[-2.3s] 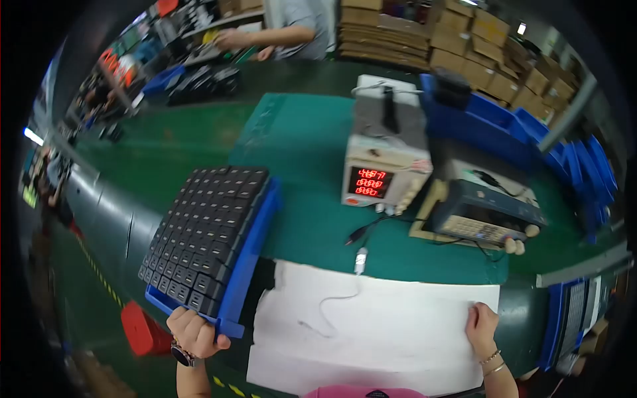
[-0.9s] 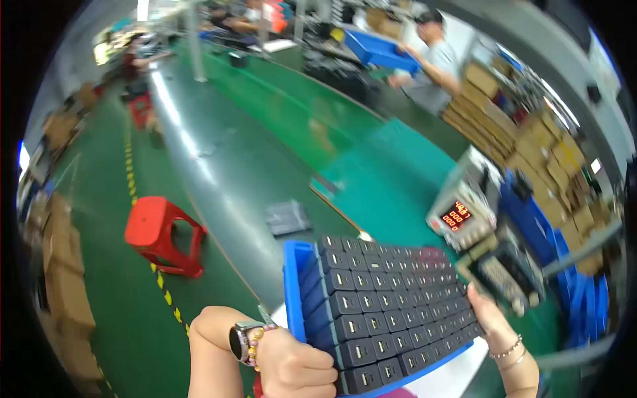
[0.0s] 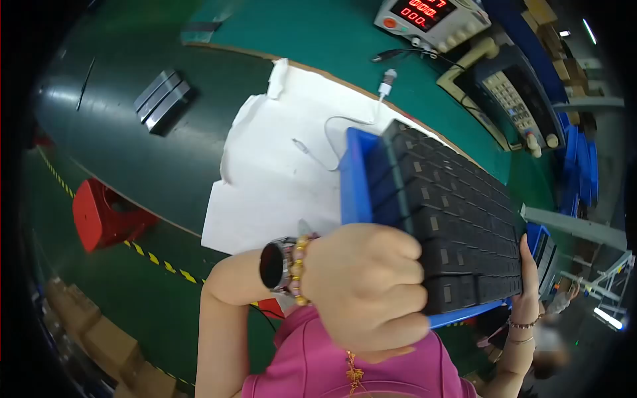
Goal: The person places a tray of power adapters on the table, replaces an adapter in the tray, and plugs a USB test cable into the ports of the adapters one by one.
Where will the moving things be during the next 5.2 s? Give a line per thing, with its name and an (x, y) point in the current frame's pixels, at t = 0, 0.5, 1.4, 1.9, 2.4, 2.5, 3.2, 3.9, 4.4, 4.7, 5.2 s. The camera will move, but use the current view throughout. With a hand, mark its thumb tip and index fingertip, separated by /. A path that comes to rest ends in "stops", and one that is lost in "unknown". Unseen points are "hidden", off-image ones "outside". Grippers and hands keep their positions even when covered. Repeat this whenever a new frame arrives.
blue tray of black power adapters: (438, 224) (429, 243) (409, 248) (464, 258) (465, 244) (464, 240) (450, 206) (463, 169) (429, 147) (435, 131) (398, 136)
white USB test cable: (330, 120) (330, 120) (459, 67) (507, 167) (484, 138) (483, 136) (467, 120) (550, 147) (486, 145) (500, 122) (539, 138)
black power adapter: hidden (443, 207) (393, 211) (441, 227) (422, 214) (418, 210) (414, 185) (437, 120) (424, 97) (409, 69) (369, 70)
left hand: (407, 333)/(376, 314) (358, 335)/(343, 316) (453, 102)/(449, 105) (433, 147)/(432, 106) (323, 187)/(321, 182) (318, 186)/(315, 180) (288, 196)/(276, 175) (377, 64)/(371, 44) (354, 61)/(345, 52) (321, 45)/(316, 37) (317, 45)/(314, 38)
right hand: (524, 235)/(500, 234) (508, 258)/(490, 253) (489, 252)/(501, 234) (529, 209)/(524, 197) (531, 196)/(509, 167) (531, 192)/(509, 162) (512, 146)/(485, 118) (571, 199)/(566, 162) (525, 193)/(507, 163) (535, 171)/(514, 135) (571, 153)/(550, 139)

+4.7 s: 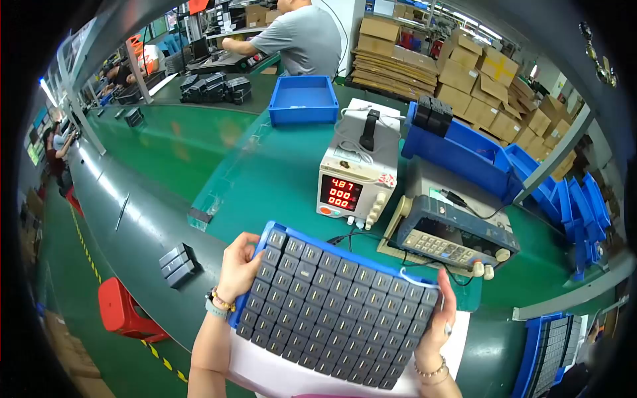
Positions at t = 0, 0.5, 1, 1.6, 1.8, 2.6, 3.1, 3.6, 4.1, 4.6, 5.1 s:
white USB test cable: (410, 279) (449, 280) (441, 288) (419, 270) (419, 270) (419, 270) hidden hidden hidden hidden hidden
left hand: (266, 249)/(263, 243) (268, 246)/(266, 239) (260, 283)/(260, 254) (262, 298)/(262, 272) (281, 266)/(281, 236) (278, 253)/(287, 223) (290, 258)/(300, 229) (303, 271)/(306, 237) (298, 268)/(303, 237) (290, 269)/(301, 236) (296, 278)/(305, 237)
right hand: (445, 314)/(439, 279) (492, 275)/(471, 269) (437, 312)/(441, 304) (429, 303)/(433, 289) (430, 304)/(433, 289) (446, 325)/(447, 293) (339, 282)/(332, 259) (336, 290)/(331, 262) (331, 274)/(320, 267) (323, 276)/(323, 274) (322, 275)/(312, 268)

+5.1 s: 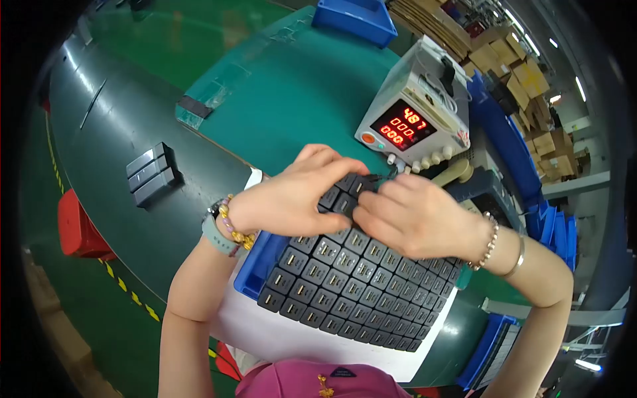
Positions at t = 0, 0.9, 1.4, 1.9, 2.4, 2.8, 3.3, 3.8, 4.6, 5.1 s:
blue tray of black power adapters: (356, 264) (356, 264) (356, 264) (356, 264) (356, 264) (356, 264) (367, 263) (362, 263) (370, 267) (370, 267)
black power adapter: hidden (383, 230) (407, 219) (392, 228) (377, 222) (375, 221) (371, 221) (367, 220) (370, 224) (370, 224)
left hand: (337, 222)/(363, 170) (349, 235)/(362, 167) (347, 236)/(362, 167) (348, 239)/(362, 167) (343, 237)/(364, 164) (348, 234)/(363, 161) (345, 196)/(359, 153) (339, 151)/(351, 142) (352, 216)/(365, 125) (339, 301)/(357, 243)
right hand: (381, 227)/(371, 216) (387, 243)/(386, 207) (403, 232)/(430, 195) (382, 248)/(409, 212) (367, 248)/(386, 202) (408, 171)/(440, 89) (544, 145)/(541, 103) (456, 314)/(447, 308) (422, 350)/(422, 342) (396, 359)/(400, 353)

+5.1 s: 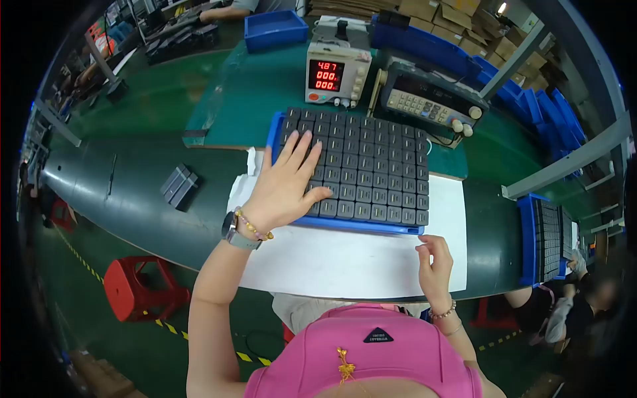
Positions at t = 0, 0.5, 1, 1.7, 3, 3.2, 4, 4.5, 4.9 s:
white USB test cable: (430, 145) (430, 145) (430, 145) (430, 145) (423, 125) (415, 127) (414, 117) stops
left hand: (326, 189)/(316, 142) (342, 172)/(336, 126) (344, 65)/(326, 23) (406, 74)/(400, 75) (405, 125)/(400, 121) (404, 123)/(398, 116) (438, 197)/(423, 155) (440, 200)/(422, 146) (441, 192)/(423, 147)
right hand: (421, 248)/(421, 239) (432, 238)/(431, 232) (441, 190)/(440, 180) (443, 148)/(419, 144) (429, 136)/(430, 132) (426, 134)/(428, 133) stops

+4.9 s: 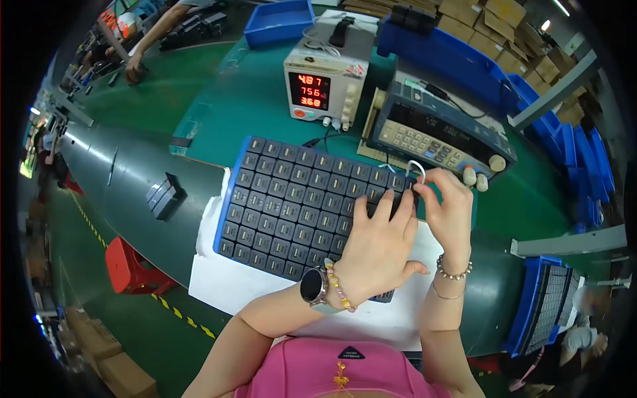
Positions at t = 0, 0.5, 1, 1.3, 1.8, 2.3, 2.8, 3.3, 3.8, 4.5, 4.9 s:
white USB test cable: (411, 163) (413, 137) (394, 159) (396, 153) (397, 155) (408, 157) (390, 176) (393, 172) (391, 172) (406, 183) (396, 185)
left hand: (419, 268)/(410, 208) (414, 266)/(412, 204) (392, 275)/(394, 204) (399, 270)/(395, 204) (398, 261)/(396, 208) (397, 267)/(394, 209) (397, 286)/(396, 228) (396, 284)/(396, 225) (396, 283)/(398, 228) (395, 285)/(399, 225) (398, 294)/(401, 233)
right hand: (420, 186)/(425, 184) (423, 165)/(428, 164) (403, 179)/(410, 179) (408, 178)/(411, 172) (404, 182)/(407, 178) (423, 178)/(427, 173) (399, 204)/(405, 202) (417, 210)/(420, 195) (398, 203)/(400, 199) (424, 197)/(427, 197) (416, 205)/(419, 204)

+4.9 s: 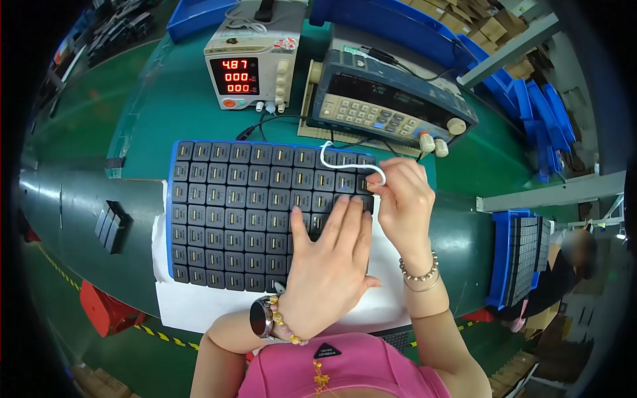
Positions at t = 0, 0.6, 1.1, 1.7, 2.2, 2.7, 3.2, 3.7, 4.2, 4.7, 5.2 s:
white USB test cable: (346, 166) (350, 159) (357, 166) (351, 182) (344, 183) (344, 179) (341, 185) (334, 178) (332, 181) (336, 174) (332, 182)
left hand: (371, 282)/(361, 218) (379, 276)/(369, 213) (379, 275)/(368, 215) (365, 293)/(369, 234) (360, 291)/(367, 237) (364, 288)/(371, 233) (363, 289)/(368, 234) (347, 296)/(347, 234) (340, 294)/(340, 231) stops
right hand: (372, 184)/(376, 183) (374, 181)/(378, 181) (378, 183)/(380, 182) (372, 203)/(377, 202) (371, 203)/(376, 205) (374, 201)/(376, 202) (372, 202)/(375, 205) (355, 199)/(360, 199) (350, 205)/(356, 203) (358, 202)/(355, 196) (354, 202)/(355, 200)

